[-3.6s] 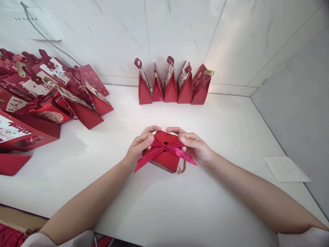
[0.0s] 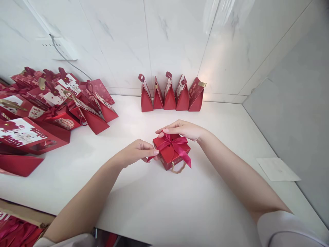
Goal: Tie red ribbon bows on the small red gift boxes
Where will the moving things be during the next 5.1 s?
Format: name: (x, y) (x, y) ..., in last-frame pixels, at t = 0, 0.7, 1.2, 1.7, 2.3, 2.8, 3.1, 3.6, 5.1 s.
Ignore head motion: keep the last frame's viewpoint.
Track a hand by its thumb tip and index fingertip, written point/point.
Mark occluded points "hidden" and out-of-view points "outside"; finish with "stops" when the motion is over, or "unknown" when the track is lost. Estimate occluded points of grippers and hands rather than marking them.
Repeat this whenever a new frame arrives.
square red gift box with ribbon bow: (172, 151) (171, 149) (174, 146) (169, 135) (159, 132) (159, 125) (152, 128) (143, 125) (152, 138)
left hand: (159, 152)/(158, 160) (143, 157)/(146, 154) unknown
right hand: (164, 132)/(160, 136) (187, 109)/(186, 121) (192, 135)/(181, 137) (190, 130)/(173, 126) (173, 142)/(173, 125) (175, 149)/(176, 127) (167, 164)/(167, 138) (176, 140)/(177, 133) (179, 136)/(177, 128)

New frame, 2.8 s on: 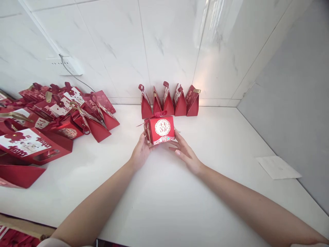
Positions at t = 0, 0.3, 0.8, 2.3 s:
square red gift box with ribbon bow: (160, 129) (153, 132) (145, 130) (154, 142)
left hand: (146, 135)/(151, 128) (149, 136)/(157, 132) (138, 133)/(154, 131) (132, 131)/(134, 130)
right hand: (176, 150)/(176, 129) (170, 165)/(168, 140) (177, 143)/(177, 136) (180, 139)/(177, 131)

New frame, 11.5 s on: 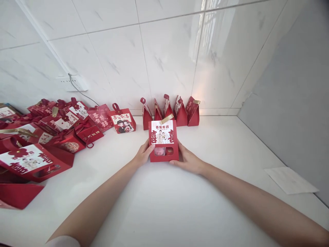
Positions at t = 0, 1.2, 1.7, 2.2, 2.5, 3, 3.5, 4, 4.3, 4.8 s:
triangular red window box with gold handle: (163, 141) (158, 143) (153, 140) (159, 144) (166, 145) (154, 137) (173, 142) (168, 139) stops
left hand: (154, 145)/(157, 136) (147, 139)/(153, 138) (140, 140)/(144, 138) (146, 145)/(149, 137) (158, 155)/(153, 136) (145, 139)/(158, 139) (167, 158)/(165, 141) (156, 147)/(162, 141) stops
right hand: (172, 162)/(171, 137) (177, 149)/(172, 143) (181, 144)/(174, 141) (174, 157)/(173, 142) (175, 154)/(171, 145) (181, 142)/(172, 143) (176, 153)/(173, 139) stops

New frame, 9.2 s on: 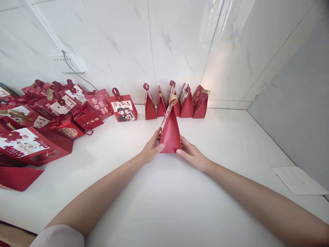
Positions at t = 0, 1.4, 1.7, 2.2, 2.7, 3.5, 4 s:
triangular red window box with gold handle: (170, 132) (172, 143) (172, 144) (173, 143) (173, 144) (173, 145) (176, 147)
left hand: (164, 144)/(165, 127) (165, 146)/(165, 134) (164, 145)/(165, 134) (164, 145)/(165, 134) (164, 145)/(166, 136) (166, 147)/(168, 136) (168, 150)/(170, 139)
right hand: (177, 150)/(172, 134) (171, 134)/(177, 107) (175, 121)/(165, 100) (194, 127)/(195, 130) (195, 130)/(193, 127) (182, 131)/(175, 132) (182, 134)/(184, 136)

